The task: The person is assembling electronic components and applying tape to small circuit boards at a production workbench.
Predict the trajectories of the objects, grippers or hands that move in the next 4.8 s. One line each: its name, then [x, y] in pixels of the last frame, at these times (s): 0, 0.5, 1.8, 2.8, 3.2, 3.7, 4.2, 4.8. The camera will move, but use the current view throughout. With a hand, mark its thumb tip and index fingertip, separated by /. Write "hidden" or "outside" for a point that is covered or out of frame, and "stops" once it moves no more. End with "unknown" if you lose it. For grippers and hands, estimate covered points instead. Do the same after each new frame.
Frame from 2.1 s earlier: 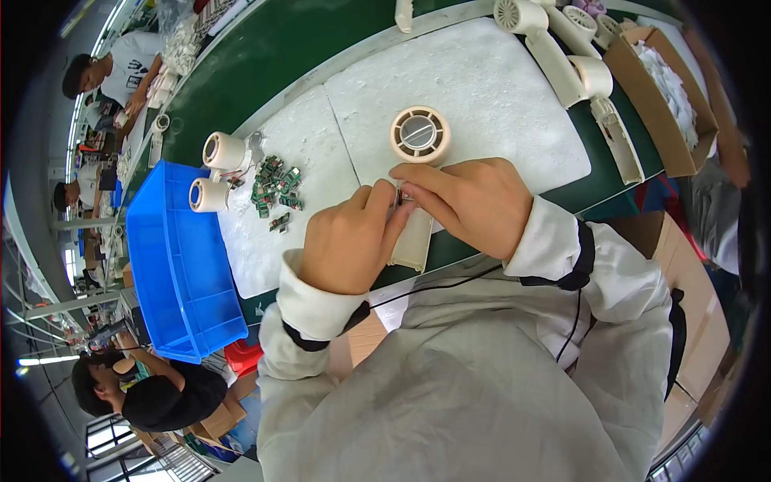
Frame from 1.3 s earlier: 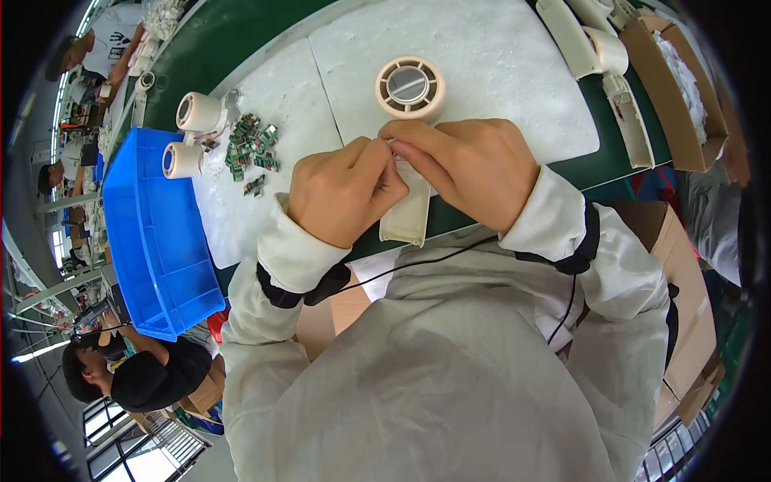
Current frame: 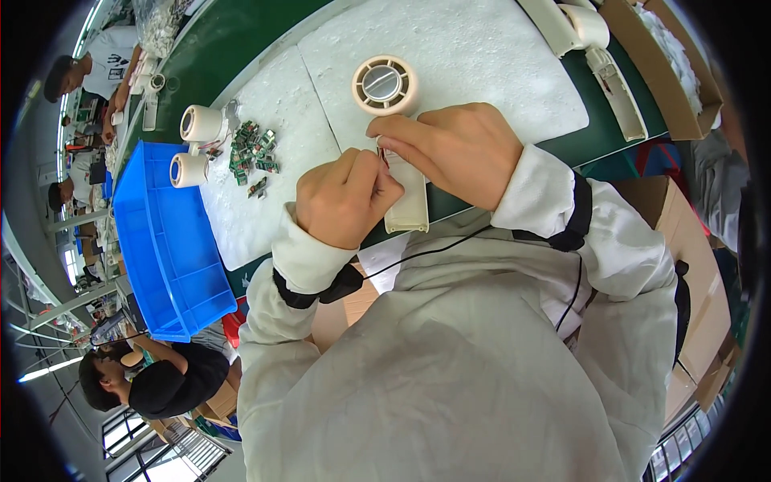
cream handheld fan with open handle: [392, 114] [390, 112] [401, 139] [408, 135] [403, 135] [403, 143] [401, 144] [408, 143]
left hand: [381, 170]/[367, 179] [380, 171]/[368, 180] [359, 192]/[364, 150] [359, 182]/[374, 141] [355, 176]/[374, 142] [376, 168]/[363, 152] [379, 154]/[363, 151] [381, 151]/[370, 152]
right hand: [394, 147]/[388, 131] [395, 147]/[386, 130] [431, 148]/[412, 85] [432, 155]/[428, 101] [431, 149]/[425, 100] [436, 154]/[429, 108] stops

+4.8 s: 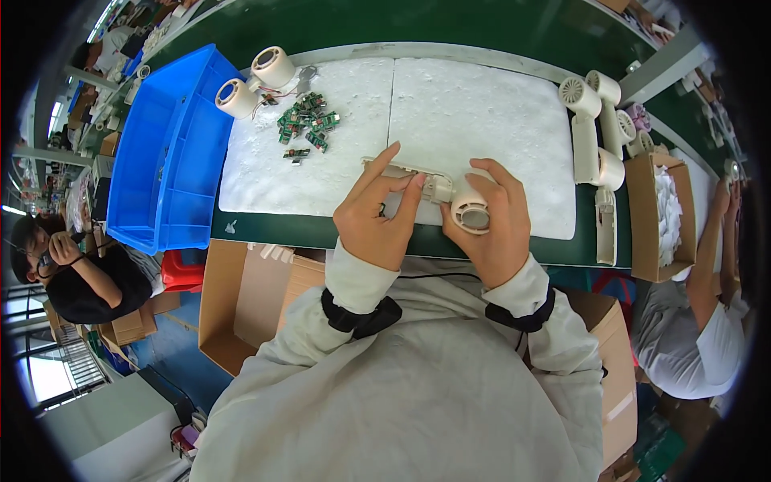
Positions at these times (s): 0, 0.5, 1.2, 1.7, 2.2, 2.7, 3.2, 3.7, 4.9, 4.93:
cream handheld fan with open handle: [440, 189] [441, 191] [445, 189] [446, 190] [447, 192] [446, 192] [444, 192] [445, 193] [456, 191] [458, 189]
left hand: [416, 184]/[408, 180] [392, 205]/[415, 182] [401, 191]/[423, 174] [400, 189]/[421, 171] [398, 199]/[423, 180] [397, 195]/[426, 175] [394, 211]/[429, 181] [403, 205]/[430, 184] [424, 213]/[437, 176] [422, 213]/[436, 175]
right hand: [451, 209]/[470, 175] [457, 210]/[473, 174] [462, 211]/[480, 171] [463, 211]/[481, 174] [462, 218]/[481, 179] [461, 217]/[479, 180] [459, 219]/[477, 180] [460, 220]/[478, 181] [476, 213]/[490, 178] [474, 212]/[489, 176]

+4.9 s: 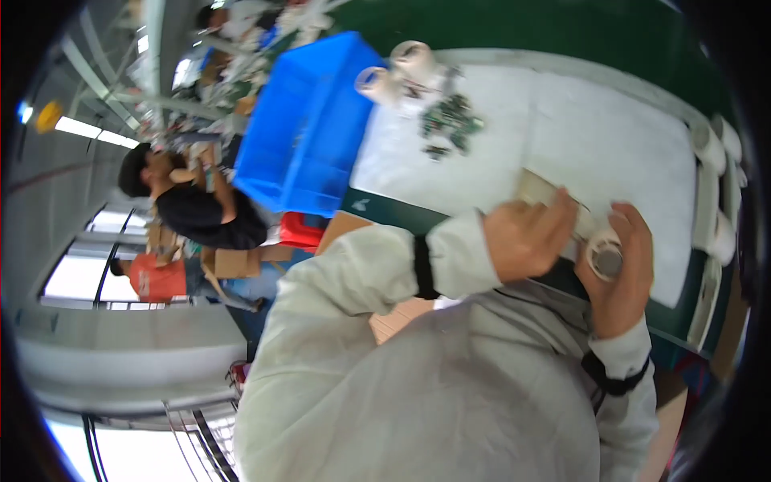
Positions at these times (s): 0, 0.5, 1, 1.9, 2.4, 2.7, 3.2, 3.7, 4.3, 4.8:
cream handheld fan with open handle: [583, 224] [575, 227] [578, 219] [605, 241] [601, 254] [607, 237] [608, 258] stops
small green circuit board: hidden hidden hidden hidden [549, 219] [568, 218] [582, 242] [581, 251] [578, 254] [577, 258]
left hand: [545, 239]/[565, 205] [534, 233]/[561, 207] [535, 221]/[565, 199] [570, 238]/[581, 219] [551, 240]/[568, 211] [563, 234]/[579, 209] [565, 250]/[590, 232] [567, 257]/[590, 242] [569, 254]/[587, 243] [567, 257]/[586, 248]
right hand: [593, 252]/[614, 219] [582, 254]/[604, 222] [586, 245]/[610, 214] [583, 253]/[591, 237] [588, 251]/[596, 241] [592, 246]/[597, 236] [593, 268]/[595, 255] [592, 274]/[591, 263] [595, 267]/[591, 260] [593, 267]/[591, 258]

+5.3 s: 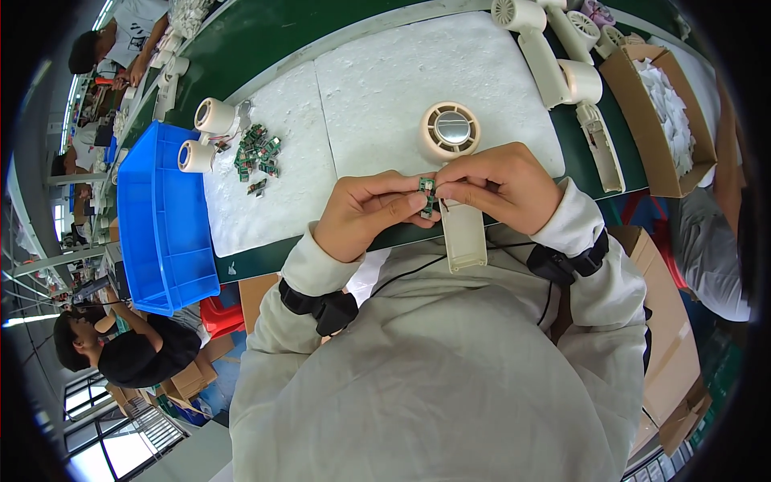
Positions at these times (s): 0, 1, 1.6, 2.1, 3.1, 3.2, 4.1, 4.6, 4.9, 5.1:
cream handheld fan with open handle: [457, 181] [456, 174] [455, 159] [452, 148] [452, 163] [452, 162] [461, 160] [463, 164] [462, 170] [461, 162]
small green circuit board: [426, 196] [426, 180] [419, 167] [418, 160] [414, 159] [413, 158] [426, 167] [428, 173] [428, 185] [431, 177]
left hand: [417, 202]/[433, 182] [417, 191]/[428, 169] [411, 173]/[422, 155] [415, 166]/[419, 146] [410, 175]/[411, 146] [408, 173]/[409, 143] [415, 185]/[422, 156] [416, 187]/[427, 160] [418, 198]/[429, 172] [419, 192]/[429, 164]
right hand: [445, 194]/[439, 188] [449, 186]/[441, 173] [461, 195]/[441, 179] [445, 171]/[435, 155] [441, 172]/[428, 142] [443, 173]/[429, 138] [452, 168]/[454, 137] [455, 175]/[461, 141] stops

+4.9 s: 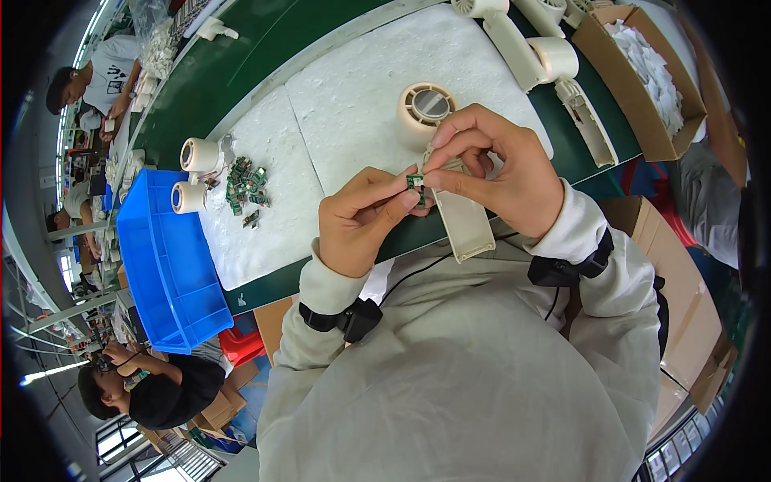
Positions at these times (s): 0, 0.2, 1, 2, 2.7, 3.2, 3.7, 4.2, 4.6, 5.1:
cream handheld fan with open handle: [446, 167] [440, 153] [440, 155] [316, 89] outside stops
small green circuit board: [416, 188] [417, 180] [444, 179] [362, 109] hidden hidden hidden hidden hidden hidden
cream handheld fan with open handle: [217, 29] [217, 29] [217, 29] [217, 29] [217, 29] outside [364, 140] [322, 149] [366, 136] [334, 141]
small green circuit board: [251, 218] [251, 218] [251, 218] [251, 218] [244, 223] [230, 233] [306, 231] [353, 228] [360, 216] [363, 229]
left hand: [408, 203]/[414, 174] [408, 197]/[413, 167] [430, 200]/[439, 170] [276, 236]/[256, 217] [273, 238]/[259, 230] [254, 238]/[239, 233] [339, 244]/[344, 219] [380, 241]/[389, 213] [381, 234]/[396, 206] [387, 232]/[404, 209]
right hand: [439, 182]/[441, 147] [435, 177]/[438, 144] [458, 185]/[453, 160] [359, 83]/[305, 66] outside outside [412, 189]/[420, 169] [380, 163]/[359, 144] [403, 165]/[375, 156] [374, 160]/[363, 148]

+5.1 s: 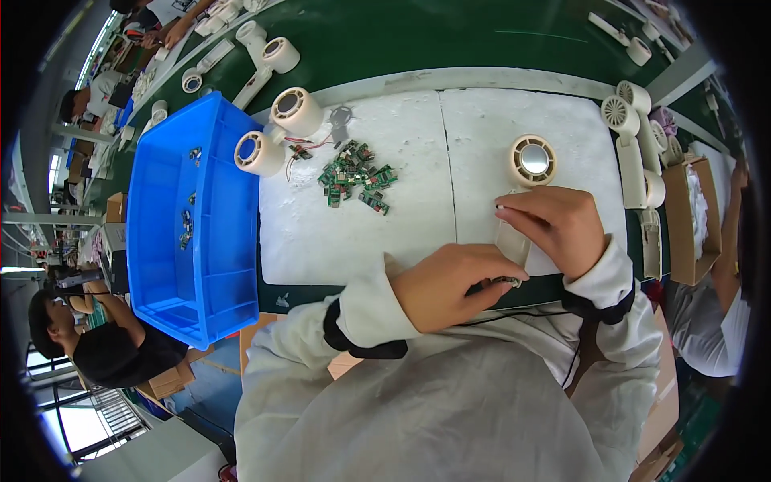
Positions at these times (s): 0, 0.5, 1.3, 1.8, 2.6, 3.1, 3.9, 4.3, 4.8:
cream handheld fan with open handle: [522, 195] [524, 195] [516, 197] [512, 203] [518, 191] [512, 184] [511, 187] [501, 180] [505, 185]
small green circuit board: [506, 282] [475, 196] [493, 207] [496, 218] [480, 199] [469, 198] [463, 190] [464, 182] [479, 187]
left hand: [500, 285]/[524, 271] [472, 204]/[482, 180] [471, 213]/[487, 190] [477, 229]/[497, 207] [468, 205]/[482, 185] [460, 203]/[469, 185] [456, 200]/[465, 182] [453, 198]/[459, 176] [462, 196]/[474, 173]
right hand: [510, 216]/[505, 201] [506, 212]/[502, 202] [501, 223]/[504, 210] [504, 230]/[505, 216] [497, 218]/[500, 197] [493, 221]/[490, 206] [486, 198]/[494, 188] [485, 194]/[483, 181] [505, 197]/[502, 185]

